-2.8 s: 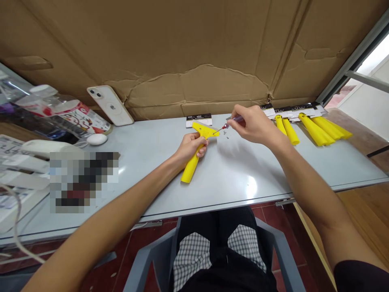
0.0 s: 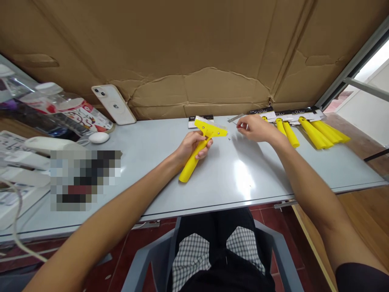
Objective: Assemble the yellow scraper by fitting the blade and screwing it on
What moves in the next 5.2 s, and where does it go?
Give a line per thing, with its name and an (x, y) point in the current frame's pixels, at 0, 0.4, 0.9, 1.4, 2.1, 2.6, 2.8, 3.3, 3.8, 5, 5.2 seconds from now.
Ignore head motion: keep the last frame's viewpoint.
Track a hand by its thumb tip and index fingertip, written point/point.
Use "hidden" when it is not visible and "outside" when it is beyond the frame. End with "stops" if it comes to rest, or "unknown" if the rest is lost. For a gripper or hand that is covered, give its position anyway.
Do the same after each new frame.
left hand: (207, 140)/(207, 138) (208, 133)/(209, 132) (216, 138)/(216, 136) (217, 143)/(220, 142) (214, 138)/(214, 138) (215, 139)/(216, 138) (215, 139)/(216, 137) (215, 139)/(214, 138) (216, 144)/(215, 143) (216, 143)/(215, 142) (215, 140)/(214, 139)
right hand: (240, 130)/(237, 131) (245, 130)/(244, 127) (239, 128)/(235, 127) (230, 132)/(229, 135) (221, 134)/(221, 137) (217, 139)/(222, 136) (215, 140)/(224, 130) (213, 140)/(223, 131) (220, 141)/(220, 142) stops

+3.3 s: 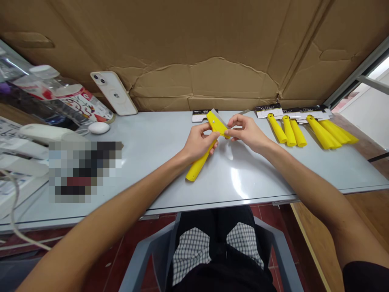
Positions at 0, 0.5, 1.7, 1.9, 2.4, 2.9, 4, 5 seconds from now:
left hand: (222, 134)/(221, 134) (222, 139)/(222, 139) (222, 139)/(221, 137) (221, 136)/(220, 135) (218, 129)/(217, 128) (220, 130)/(219, 130) (219, 129)/(217, 129) (218, 132)/(211, 115)
right hand: (220, 135)/(229, 126) (226, 137)/(226, 137) (226, 135)/(225, 138) (226, 134)/(226, 135) (222, 129)/(224, 131) (220, 127)/(222, 131) (224, 125)/(233, 119) (225, 127)/(229, 122)

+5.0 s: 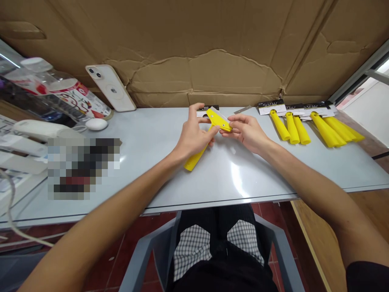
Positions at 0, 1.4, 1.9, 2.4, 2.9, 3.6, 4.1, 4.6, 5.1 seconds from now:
yellow scraper: (207, 141) (208, 139) (212, 140) (215, 144) stops
left hand: (219, 129)/(212, 111) (219, 130)/(217, 126) (223, 129)/(223, 125) (229, 130)/(228, 125) (229, 131)/(229, 125) (230, 132)/(228, 125) (229, 133)/(227, 128) (229, 133)/(228, 129) (226, 133)/(227, 128)

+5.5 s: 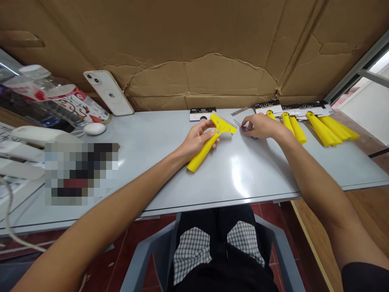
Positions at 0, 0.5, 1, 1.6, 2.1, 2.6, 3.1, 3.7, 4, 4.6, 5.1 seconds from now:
small screwdriver: (246, 128) (236, 122) (237, 124) (237, 118) stops
right hand: (247, 134)/(243, 128) (239, 127)/(233, 122) (240, 128)/(231, 125) (232, 121)/(228, 118) (236, 123)/(229, 119) (233, 121)/(231, 119) (231, 119)/(233, 114) (233, 119)/(230, 121) (234, 122)/(232, 113) stops

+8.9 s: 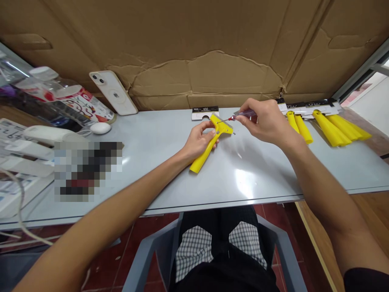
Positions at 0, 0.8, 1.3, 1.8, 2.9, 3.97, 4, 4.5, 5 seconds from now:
yellow scraper: (211, 144) (211, 143) (211, 143) (211, 144) (210, 143) (206, 139) (205, 139) (212, 133) (222, 126)
small screwdriver: (238, 116) (238, 117) (238, 117) (239, 118) (238, 119) (253, 122) (253, 122) (252, 127) hidden
left hand: (220, 131)/(218, 127) (221, 131)/(218, 127) (221, 131)/(218, 127) (221, 130)/(217, 126) (222, 130)/(214, 125) (215, 126)/(210, 119) (215, 125)/(210, 118) (213, 119)/(203, 115) (204, 123)/(199, 105)
right hand: (234, 118)/(237, 116) (235, 122)/(235, 115) (235, 120)/(236, 113) (236, 116)/(240, 118) (235, 120)/(239, 120) (251, 125)/(252, 120) (250, 123)/(251, 119) (210, 143)/(210, 140) (213, 131)/(222, 133)

